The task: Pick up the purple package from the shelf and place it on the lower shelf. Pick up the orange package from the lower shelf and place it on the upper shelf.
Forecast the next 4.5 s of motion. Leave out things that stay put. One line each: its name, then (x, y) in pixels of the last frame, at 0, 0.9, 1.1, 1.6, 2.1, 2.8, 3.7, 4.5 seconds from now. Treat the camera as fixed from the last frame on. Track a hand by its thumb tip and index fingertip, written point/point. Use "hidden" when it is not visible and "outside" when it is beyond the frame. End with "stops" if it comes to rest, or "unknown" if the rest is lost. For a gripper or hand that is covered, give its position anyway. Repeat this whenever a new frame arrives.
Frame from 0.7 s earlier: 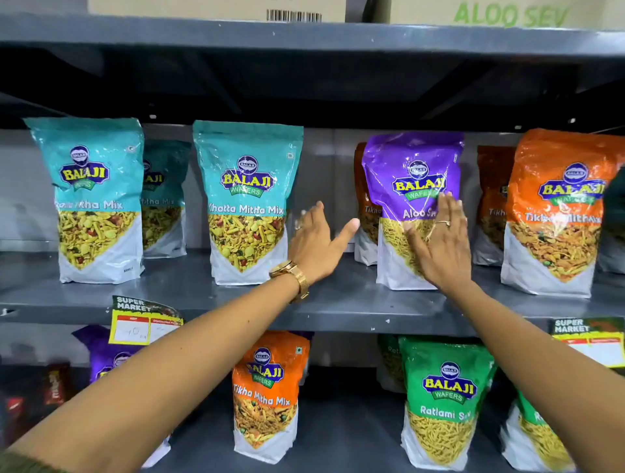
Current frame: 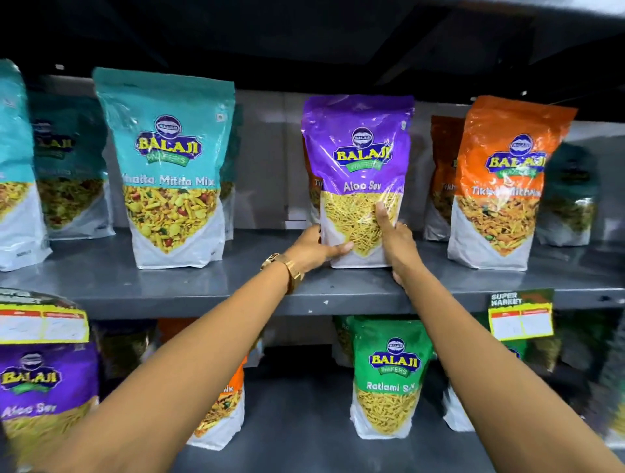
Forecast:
purple Balaji Aloo Sev package: (358, 180) (298, 239) (300, 316) (294, 420) (307, 388) (304, 370) stops
orange Balaji Tikha Mitha Mix package: (221, 398) (221, 398) (221, 398) (221, 398) (221, 398) (221, 398) (132, 422) (213, 346)
left hand: (350, 253)/(346, 236) (260, 398)/(257, 337) outside/(247, 407) outside/(263, 463) (291, 464)/(277, 422) (203, 441)/(182, 432) outside/(141, 443) outside/(178, 427)
right hand: (378, 198)/(374, 218) (301, 387)/(312, 332) outside/(319, 396) outside/(317, 454) (309, 453)/(327, 426) (232, 466)/(252, 444) outside/(199, 449) outside/(274, 434)

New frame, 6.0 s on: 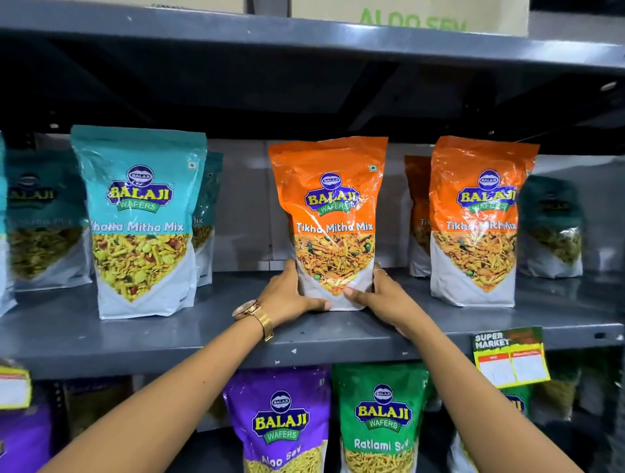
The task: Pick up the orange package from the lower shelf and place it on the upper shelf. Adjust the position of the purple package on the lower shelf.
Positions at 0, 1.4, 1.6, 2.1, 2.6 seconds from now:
purple Balaji Aloo Sev package: (281, 429) (291, 424) (269, 426) (195, 431) (194, 430)
orange Balaji Tikha Mitha Mix package: (332, 222) (340, 255) stops
left hand: (334, 305)/(299, 264) outside outside outside outside
right hand: (339, 287)/(366, 263) outside outside outside outside

